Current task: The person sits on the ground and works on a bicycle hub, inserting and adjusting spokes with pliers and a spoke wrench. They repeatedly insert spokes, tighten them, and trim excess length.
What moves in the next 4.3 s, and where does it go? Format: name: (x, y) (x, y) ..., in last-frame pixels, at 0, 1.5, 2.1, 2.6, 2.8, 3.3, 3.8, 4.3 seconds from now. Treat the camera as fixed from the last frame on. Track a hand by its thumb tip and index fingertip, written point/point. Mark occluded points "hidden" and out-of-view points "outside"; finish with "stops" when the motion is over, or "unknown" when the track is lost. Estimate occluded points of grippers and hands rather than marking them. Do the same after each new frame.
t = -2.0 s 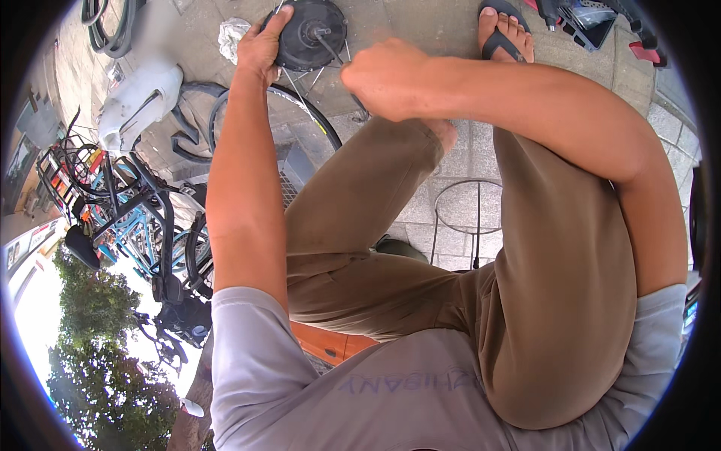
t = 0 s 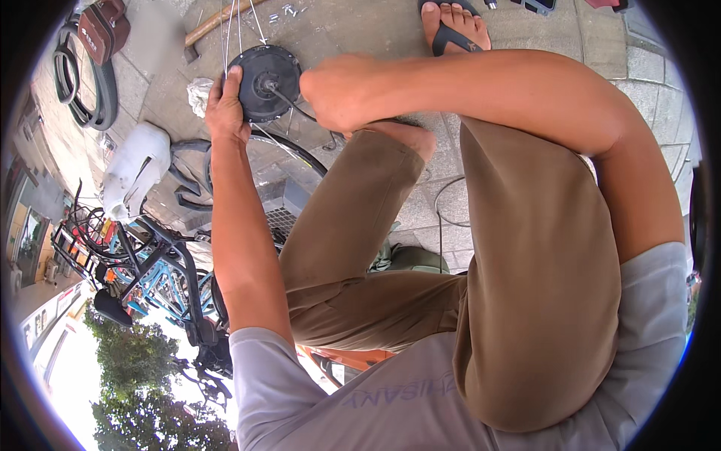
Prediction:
black bicycle hub motor with spokes: (266, 83) (263, 80) (265, 78) (268, 79) (268, 75) (272, 75) (294, 63) (297, 59)
silver metal spoke: hidden hidden hidden hidden hidden (347, 25) (377, 43) hidden
left hand: (236, 67)/(233, 70) (236, 62)/(229, 67) (238, 60)/(227, 68) (241, 62)/(232, 68) (243, 61)/(235, 64) (252, 54)/(239, 63) (322, 63)/(275, 50) (327, 65)/(280, 52)
right hand: (341, 101)/(344, 96) (344, 79)/(345, 74) (379, 67)/(361, 57) (352, 55)/(339, 49) (343, 61)/(337, 56) (383, 28)/(378, 25) (401, 74)/(414, 69) outside

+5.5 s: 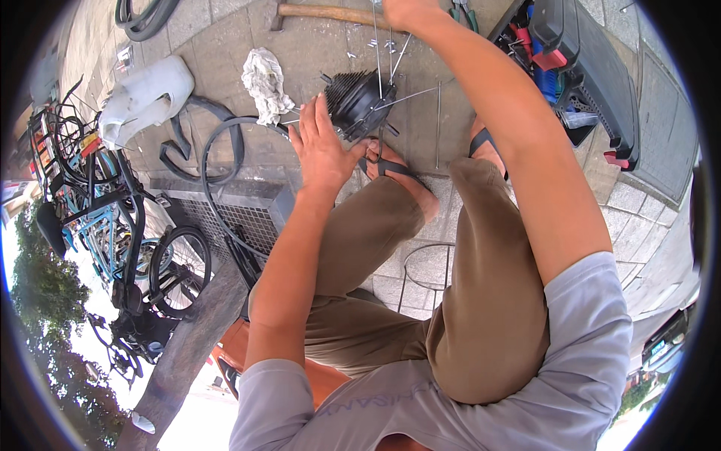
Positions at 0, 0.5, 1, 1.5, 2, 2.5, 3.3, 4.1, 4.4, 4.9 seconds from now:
black bicycle hub motor with spokes: (356, 104) (361, 102) (374, 96) (370, 94) (363, 95) (357, 91) (390, 130) (399, 117) (401, 122) (400, 125)
silver metal spoke: hidden hidden hidden hidden hidden (516, 33) (456, 73) (406, 41) (393, 61) (453, 101)
left hand: (364, 143)/(321, 95) (370, 139)/(338, 90) (389, 115)/(370, 68) (394, 105)/(387, 69) (405, 89)/(386, 68) (418, 76)/(401, 73) (374, 128)/(375, 132) (401, 134)/(392, 127) (418, 163)/(421, 153) (421, 177)/(431, 166)
right hand: (390, 12)/(395, 7) (394, 21)/(400, 15) (427, 32)/(430, 26) (493, 54)/(500, 55) (527, 53)/(524, 53) (522, 63)/(507, 58) (503, 95)/(498, 83) (414, 8)/(416, 4) (387, 24)/(389, 22) (464, 74)/(463, 82)

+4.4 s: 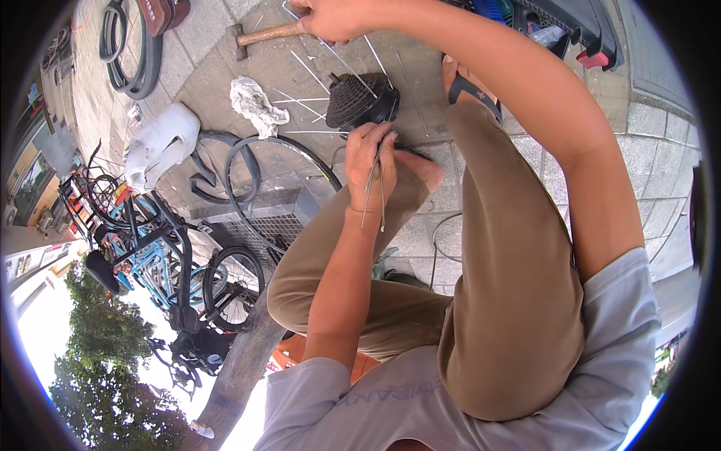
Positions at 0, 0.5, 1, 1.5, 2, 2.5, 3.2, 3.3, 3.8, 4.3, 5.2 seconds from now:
black bicycle hub motor with spokes: (360, 101) (366, 105) (366, 105) (368, 87) (363, 96) (367, 92) (365, 95) (366, 93) (366, 94) (367, 94) (367, 87)
silver metal spoke: (332, 51) (403, 65) (394, 68) (378, 53) (336, 57) (374, 76) (353, 52) (358, 48) (353, 50) (339, 41) (254, 195)
left hand: (392, 135)/(389, 124) (401, 147)/(405, 134) (402, 143)/(402, 130) (367, 92)/(365, 94) (374, 102)/(361, 98) (389, 106)/(367, 98) (388, 106)/(368, 103) (387, 107)/(368, 103) (387, 108)/(368, 103) (390, 111)/(371, 103) (237, 203)/(238, 194)
right hand: (310, 23)/(316, 20) (404, 36)/(407, 43) (391, 36)/(395, 41) (362, 8)/(366, 16) (317, 33)/(316, 36) (337, 32)/(343, 36) (340, 38)/(346, 38) (343, 38)/(344, 38) (345, 44)/(348, 44) (328, 24)/(329, 22) (277, 170)/(277, 156)

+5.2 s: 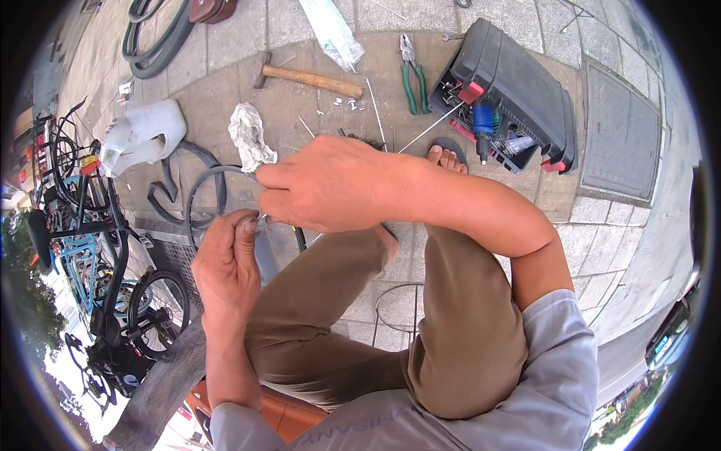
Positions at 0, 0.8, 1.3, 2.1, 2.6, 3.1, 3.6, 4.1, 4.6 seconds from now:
green-handled pliers: (411, 70) (417, 69) (331, 32) (172, 154) (174, 164) (184, 176) (202, 164) (251, 86) (321, 104)
silver metal spoke: (263, 216) (184, 176) (117, 257) (134, 363) (139, 366) (143, 367) (150, 366) (156, 320) (195, 289)
left hand: (244, 219)/(244, 211) (183, 192)/(202, 181) (147, 295)/(171, 278) (168, 370)/(192, 370) (170, 372)/(193, 374) (172, 373)/(197, 374) (175, 372)/(198, 373) (180, 327)/(193, 335) (181, 288)/(206, 286)
right hand: (293, 200)/(296, 188) (412, 70)/(419, 63) (395, 132)/(342, 93) (300, 278)/(241, 253) (325, 293)/(251, 250) (324, 292)/(265, 265) (292, 276)/(281, 222) (303, 159)/(316, 117) (348, 166)/(385, 156)

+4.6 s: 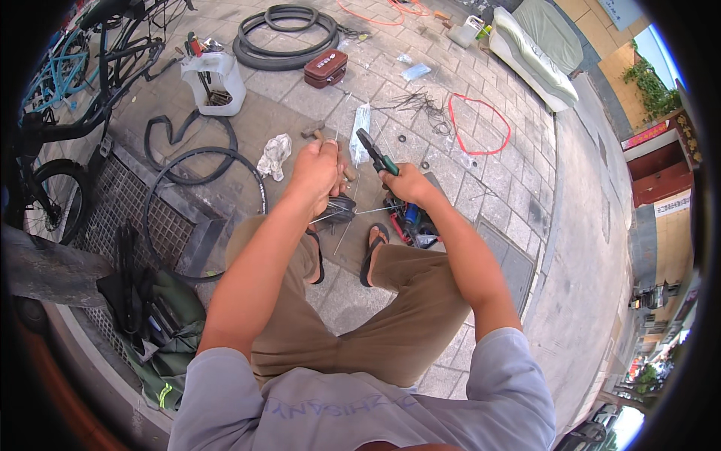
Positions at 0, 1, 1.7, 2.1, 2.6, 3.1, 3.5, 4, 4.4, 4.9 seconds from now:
green-handled pliers: (375, 154) (349, 289) stops
silver metal spoke: (336, 147) hidden hidden (378, 186) (368, 192) (355, 191) (340, 193) (345, 194) (348, 198) (348, 200)
left hand: (335, 140)/(344, 150) (355, 117)/(370, 118) (365, 180)/(363, 175) (338, 219)/(345, 205) (334, 217)/(336, 213) (331, 219)/(335, 214) (332, 219)/(335, 215) (331, 218)/(335, 215) (335, 220)/(338, 215) (338, 220)/(338, 217)
right hand: (378, 176)/(385, 186) (381, 142)/(378, 126) (411, 145)/(403, 149) (393, 162)/(387, 173) (376, 168)/(372, 181) (363, 164)/(358, 171) (344, 162)/(339, 164) (351, 167)/(344, 169) (356, 171)/(354, 170) (365, 169)/(362, 175)

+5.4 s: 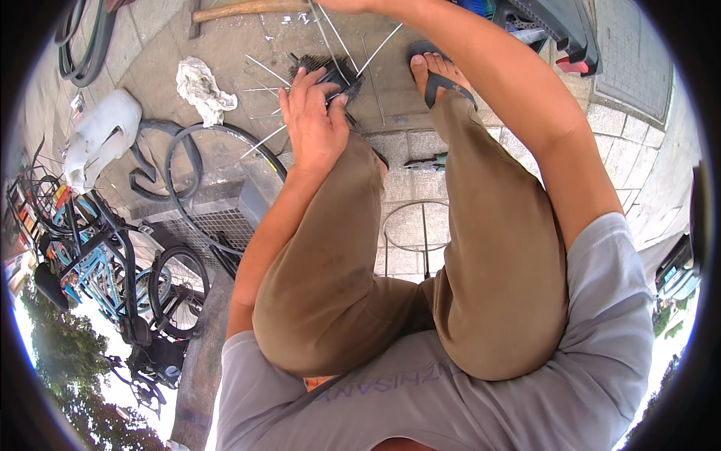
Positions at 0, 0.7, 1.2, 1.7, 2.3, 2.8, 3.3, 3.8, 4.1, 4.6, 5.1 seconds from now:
black bicycle hub motor with spokes: (329, 83) (330, 83) (330, 83) (330, 83) (325, 82) (319, 82) (326, 83) (294, 87) (261, 94) (260, 117) (264, 108)
silver metal spoke: (327, 43) (343, 75) (358, 103) (378, 127) (312, 159) (316, 147) (291, 156) (216, 172) (208, 199) (204, 213) (204, 203)
left hand: (339, 100)/(333, 90) (340, 97)/(319, 58) (341, 98)/(324, 61) (339, 101)/(334, 68) (342, 114)/(346, 99) (344, 88)/(334, 73) (324, 96)/(323, 100) (194, 152)/(218, 147) (178, 222)/(200, 196) (183, 223)/(207, 205) (175, 208)/(205, 192)
right hand: outside (311, 52)/(331, 51) (366, 123)/(378, 127) (397, 163)/(411, 161) (361, 50)/(369, 67) (350, 93)/(337, 86) (354, 75)/(348, 59) (305, 61)/(322, 67) (265, 62)/(285, 53) (245, 73)/(267, 57) (232, 47)/(257, 34)

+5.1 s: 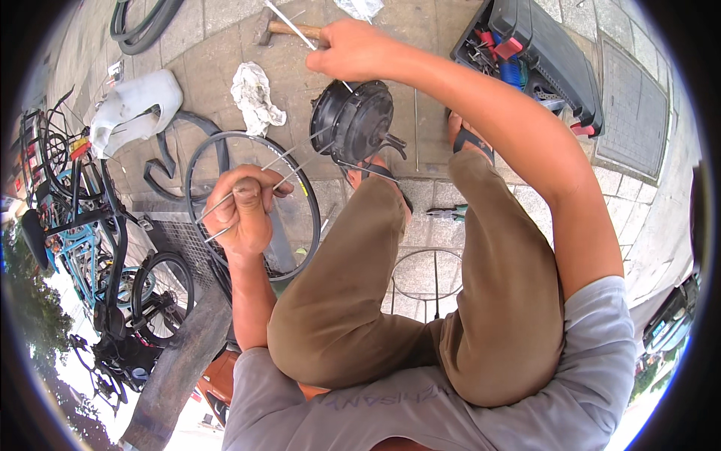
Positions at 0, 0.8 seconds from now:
black bicycle hub motor with spokes: (353, 120) (365, 90)
silver metal spoke: (270, 189) (319, 144)
left hand: (244, 181)/(268, 182) (264, 167)/(285, 152)
right hand: (316, 62)/(337, 59) (389, 10)/(386, 18)

